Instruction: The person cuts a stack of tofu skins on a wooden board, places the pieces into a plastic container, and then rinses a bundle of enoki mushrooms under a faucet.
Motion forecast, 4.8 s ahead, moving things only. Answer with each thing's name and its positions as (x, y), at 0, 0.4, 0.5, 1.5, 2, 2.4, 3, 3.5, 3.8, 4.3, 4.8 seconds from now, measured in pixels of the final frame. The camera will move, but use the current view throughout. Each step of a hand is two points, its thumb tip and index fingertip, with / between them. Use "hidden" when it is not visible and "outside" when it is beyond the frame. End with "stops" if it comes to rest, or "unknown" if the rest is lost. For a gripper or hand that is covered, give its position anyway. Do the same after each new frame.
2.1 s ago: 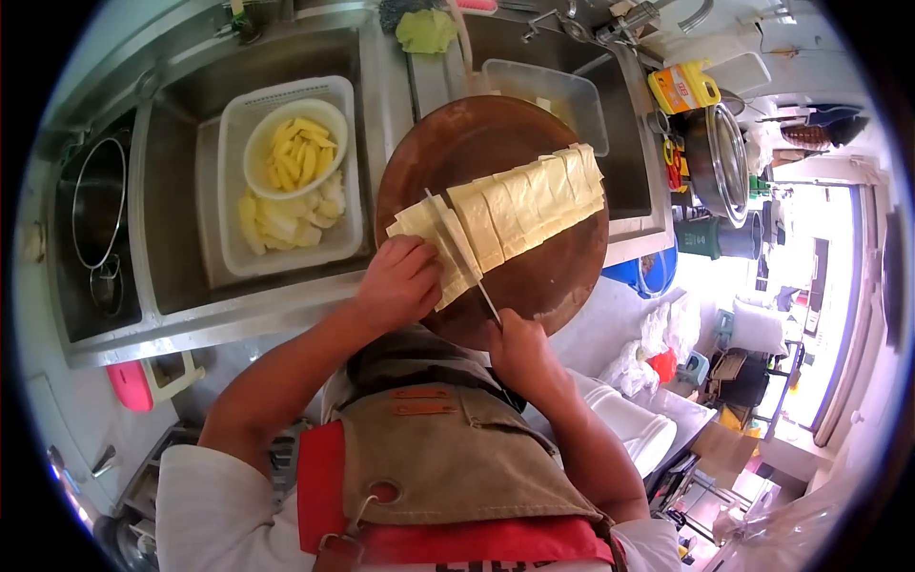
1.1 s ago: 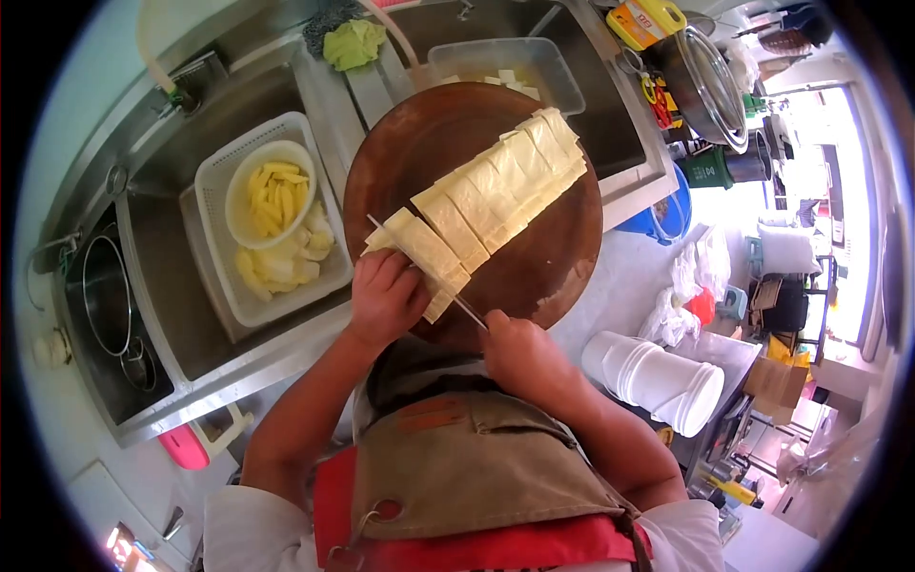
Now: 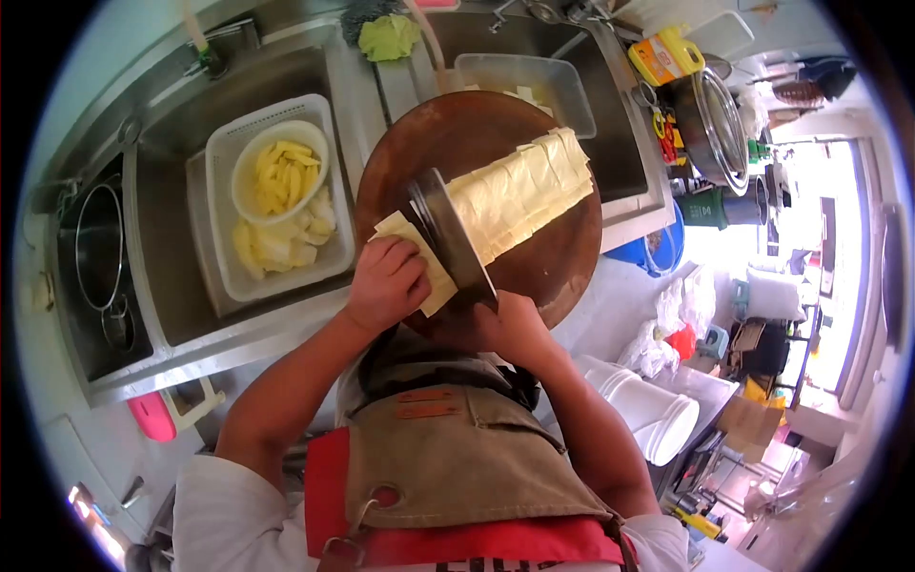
steel cleaver with black handle: (452, 236) (424, 260) (421, 263) (664, 156) (577, 94) (541, 107) (576, 163) (600, 100) (558, 73) (568, 87) (506, 145)
stack of pale yellow tofu skins: (497, 207) (479, 212) (478, 212) (487, 211) (525, 192) (525, 192) (489, 219) (412, 259) (412, 259) (412, 259) (432, 227)
left hand: (419, 274)/(424, 263) (408, 297)/(410, 285) (411, 297)/(411, 284) (415, 284)/(386, 252) (555, 248)/(541, 227) (598, 213)/(586, 191) (596, 177)/(550, 157) (609, 89)/(585, 66) (556, 124)/(534, 105) (521, 179)/(504, 188) (435, 233)/(388, 265)
right hand: (477, 313)/(489, 317) (466, 338)/(478, 341) (462, 338)/(475, 341) (656, 203)/(652, 217) (609, 99)/(623, 114) (574, 94)/(588, 97) (595, 163)/(601, 166) (604, 90)/(604, 95) (592, 90)/(592, 93) (607, 98)/(613, 111) (547, 142)/(563, 141)

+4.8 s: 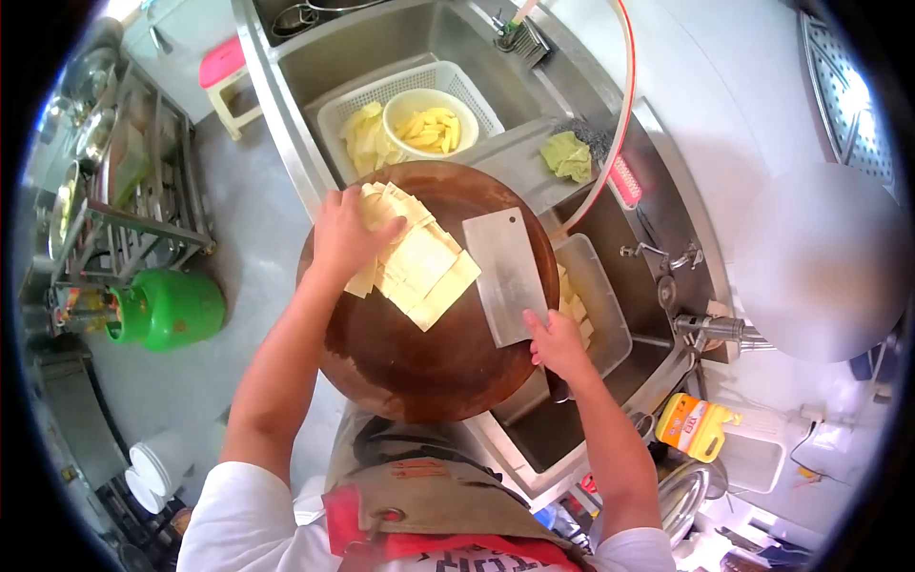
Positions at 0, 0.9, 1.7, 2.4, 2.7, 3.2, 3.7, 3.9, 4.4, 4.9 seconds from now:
steel cleaver with black handle: (509, 283) (497, 379) (624, 347) (668, 537) (644, 529) (651, 531) (660, 527) stops
stack of pale yellow tofu skins: (412, 257) (477, 304) (556, 314) (556, 314) (556, 314) (556, 314) (556, 314) (556, 314) (590, 331) (624, 345)
clear rectangular plastic container: (575, 307) (575, 307) (575, 307) (575, 307) (575, 307) (575, 307) (557, 314) (564, 315) (603, 322) (635, 347)
left hand: (396, 222)/(359, 192) (513, 327)/(506, 290) (403, 238)/(407, 193) (610, 321)/(604, 312) (589, 329)/(580, 311) (595, 271)/(584, 259) (535, 257)/(526, 251) (553, 254)/(547, 249) (622, 250)/(611, 243) (643, 274)/(630, 274)
right hand: (528, 314)/(538, 335) (510, 374)/(511, 391) (621, 392)/(618, 393) (647, 560)/(651, 557) (631, 546)/(642, 545) (645, 540)/(650, 542) (599, 377)/(610, 380) (588, 375)/(591, 378) (617, 393)/(616, 392) (677, 429)/(677, 423)

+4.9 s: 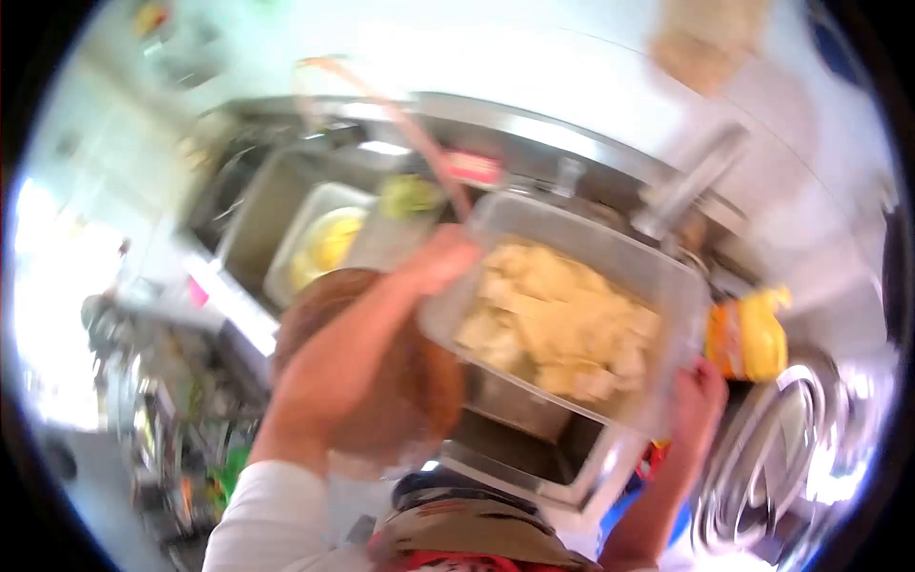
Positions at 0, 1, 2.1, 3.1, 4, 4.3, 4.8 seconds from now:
stack of pale yellow tofu skins: (560, 317) (454, 476) (497, 521) (517, 513) (526, 505) (525, 504) (510, 520)
clear rectangular plastic container: (563, 315) (456, 486) (477, 552) (505, 558) (534, 551) (532, 546) (515, 557)
left hand: (474, 252)/(472, 259) (320, 540)/(309, 511) outside outside outside outside outside
right hand: (681, 375)/(683, 364) (604, 462)/(597, 462) (503, 548)/(496, 504) (518, 497)/(497, 464) (518, 479)/(500, 461) (521, 481)/(496, 453) (507, 506)/(479, 477)

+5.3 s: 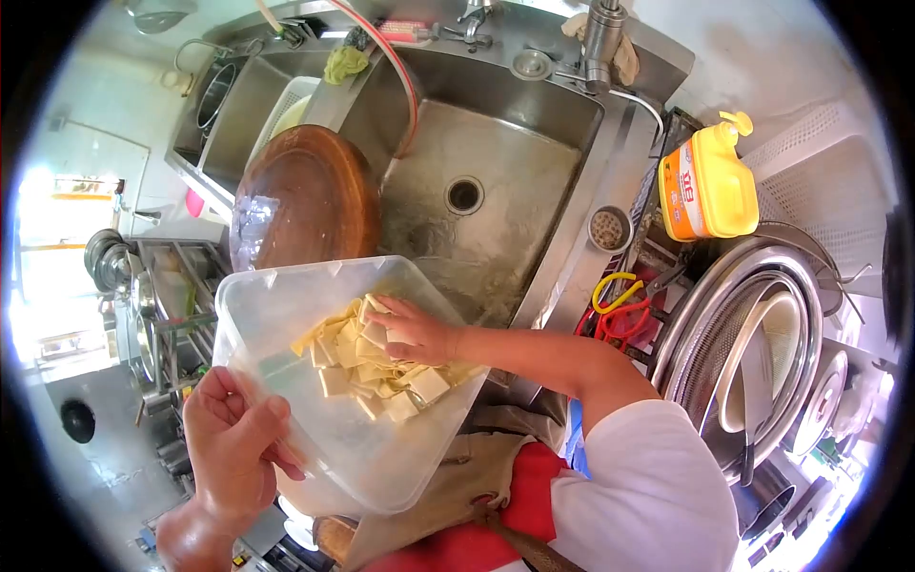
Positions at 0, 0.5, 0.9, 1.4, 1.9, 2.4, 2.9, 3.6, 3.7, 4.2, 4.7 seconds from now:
stack of pale yellow tofu skins: (380, 365) (374, 360) (370, 354) (368, 353) (366, 346) (352, 345) (350, 342) (363, 334) (363, 333) (362, 323) (355, 317)
clear rectangular plastic container: (347, 379) (336, 369) (330, 360) (329, 349) (325, 340) (313, 338) (314, 334) (326, 334) (326, 333) (330, 322) (332, 318)
left hand: (275, 400)/(261, 394) (251, 326)/(246, 341) (264, 284)/(256, 301) (317, 224)/(300, 245) (336, 207)/(315, 226) (341, 194)/(327, 213) (354, 181)/(340, 199) (374, 167)/(359, 188) (377, 163)/(362, 183) (403, 143)/(394, 159) (410, 133)/(404, 146)

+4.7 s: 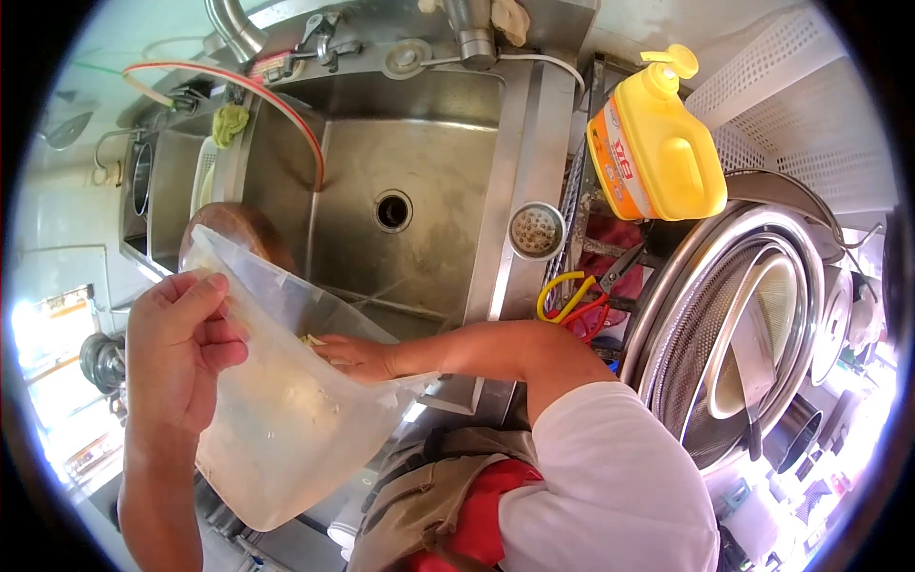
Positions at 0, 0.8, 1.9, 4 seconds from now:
stack of pale yellow tofu skins: (320, 366) (360, 367) (257, 419) (148, 243)
clear rectangular plastic container: (293, 380) (312, 411) (261, 414) (143, 236)
translucent hose with red stripe: (265, 92) (265, 92) (265, 92) (259, 40)
left hand: (212, 274)/(216, 287) (207, 535)/(201, 528) (226, 505)/(217, 491) (122, 249)/(113, 243)
right hand: (330, 375)/(306, 350) (303, 412)/(291, 388) (182, 474)/(188, 459) (252, 94)/(262, 96)

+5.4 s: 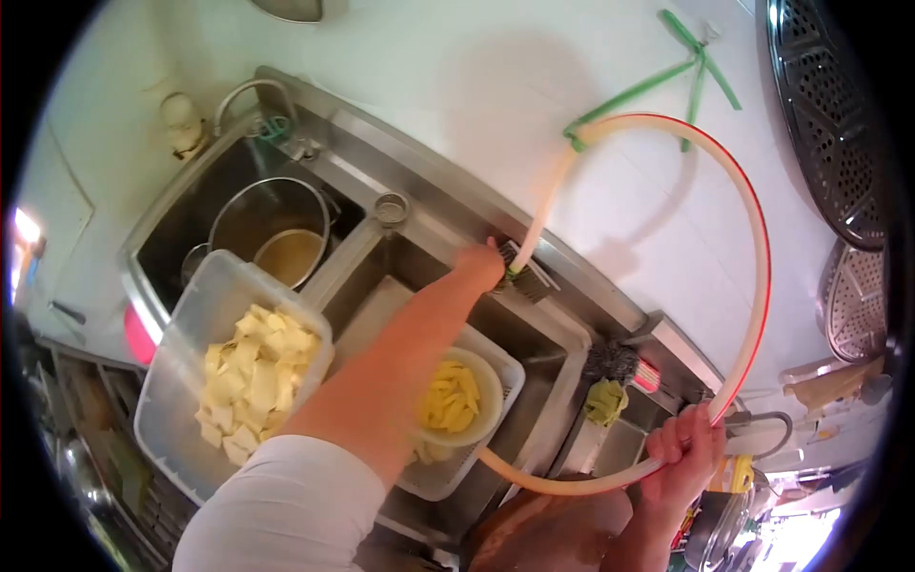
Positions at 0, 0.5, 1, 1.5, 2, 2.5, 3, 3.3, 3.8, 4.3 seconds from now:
clear rectangular plastic container: (236, 375) (236, 389) (216, 405) (216, 405) (216, 405) (232, 397) (230, 381) stops
translucent hose with red stripe: (758, 307) hidden (84, 372) (82, 398) hidden (86, 419) (106, 401) (111, 444) (179, 524) (200, 530)
left hand: (490, 267)/(487, 248) (263, 309)/(265, 320) (215, 365)/(227, 355) (189, 399)/(171, 353) (136, 419)/(141, 407) (151, 405)/(157, 391) (149, 388)/(152, 386) (151, 411)/(150, 400) (174, 447)/(166, 425) (175, 454)/(177, 451)
right hand: (709, 406)/(701, 412) (634, 452)/(558, 510) (116, 234)/(125, 273) (199, 266)/(216, 287) (186, 334)/(184, 355) (210, 430)/(226, 400) (233, 500)/(243, 473) (188, 445)/(202, 406) (205, 412)/(209, 398) (221, 412)/(218, 400)

